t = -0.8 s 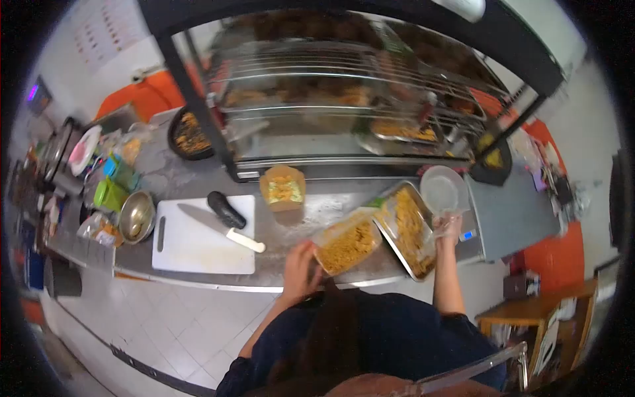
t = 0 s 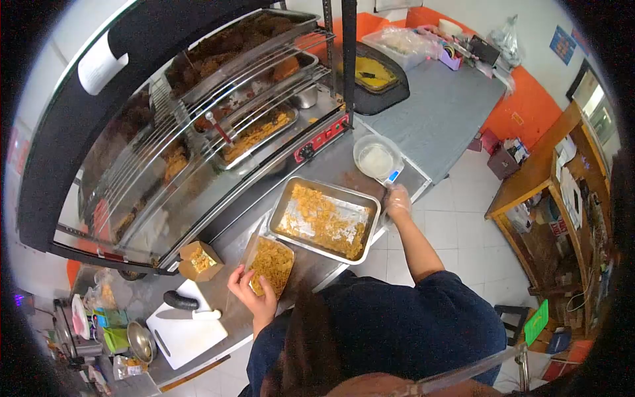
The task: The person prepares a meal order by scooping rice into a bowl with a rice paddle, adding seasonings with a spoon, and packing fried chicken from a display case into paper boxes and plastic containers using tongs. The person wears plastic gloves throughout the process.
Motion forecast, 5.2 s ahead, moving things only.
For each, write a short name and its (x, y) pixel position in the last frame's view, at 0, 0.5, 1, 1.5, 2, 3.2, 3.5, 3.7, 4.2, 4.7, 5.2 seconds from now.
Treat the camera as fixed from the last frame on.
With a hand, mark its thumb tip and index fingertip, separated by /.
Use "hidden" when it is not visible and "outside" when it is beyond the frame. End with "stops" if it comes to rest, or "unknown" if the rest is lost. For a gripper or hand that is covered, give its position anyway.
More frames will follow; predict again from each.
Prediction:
steel tray of fried chicken pieces: (324, 218) (324, 218) (324, 218) (324, 218) (324, 218) (324, 218) (324, 218) (323, 219) (321, 213) (344, 82) (285, 28)
white paper receipt: (101, 64) (101, 64) (101, 64) (101, 64) (101, 64) (317, 49) (296, 66) (301, 109) (372, 219) (436, 117) (328, 34)
sliding glass door: (154, 184) (154, 184) (160, 195) (207, 136) (248, 101) (252, 106) (233, 122) (216, 135) (147, 173) stops
clear plastic glove: (397, 201) (304, 219) (151, 301) (154, 291) stops
left hand: (260, 277)/(253, 271) (306, 249)/(270, 239) (149, 313)/(148, 320) (180, 323)/(170, 329) (200, 334)/(187, 337) (293, 285)/(289, 281) (333, 272)/(332, 271) (344, 261)/(346, 261) (330, 256)/(327, 252) (327, 146)/(326, 124) (255, 67)/(240, 59)
right hand: (390, 194)/(388, 187) (278, 213)/(286, 185) (220, 157)/(212, 147) (284, 89)/(284, 82) (334, 61)/(334, 54) (334, 58)/(335, 61) (312, 73)/(311, 74) (311, 103)/(309, 107) (370, 209)/(374, 208) (440, 90)/(439, 98) (331, 9)/(330, 24)

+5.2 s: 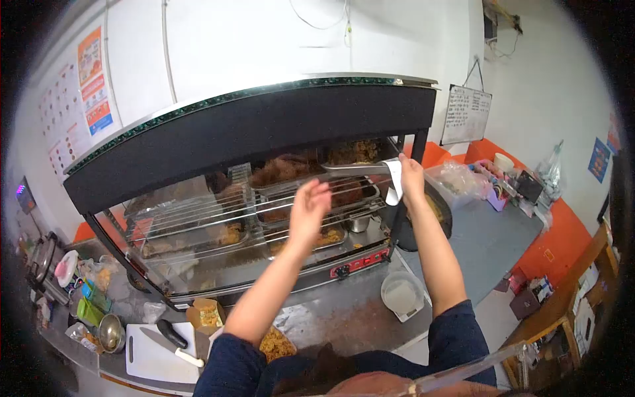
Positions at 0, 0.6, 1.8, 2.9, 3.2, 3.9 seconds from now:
white takeout box of fried chicken: (275, 344) (275, 344) (275, 344) (287, 354) (364, 360) (499, 297)
steel tray of fried chicken pieces: (361, 158) (346, 157) (349, 152) hidden hidden hidden
small brown paper food box: (206, 315) (206, 315) (206, 315) (211, 315) (260, 317) (455, 295)
white paper receipt: (394, 180) (383, 165) (410, 310) hidden hidden hidden
sliding glass door: (203, 228) (213, 227) (323, 208) stops
left hand: (328, 197)/(318, 182) (326, 247)/(299, 225) (405, 219)/(394, 201) (197, 314)/(201, 319) (236, 316)/(241, 318) (438, 293)/(432, 302)
right hand: (402, 153)/(398, 168) (390, 147)/(383, 149) (425, 303)/(423, 299) (316, 346)/(319, 346) (400, 364)/(398, 366) (520, 300)/(516, 305)

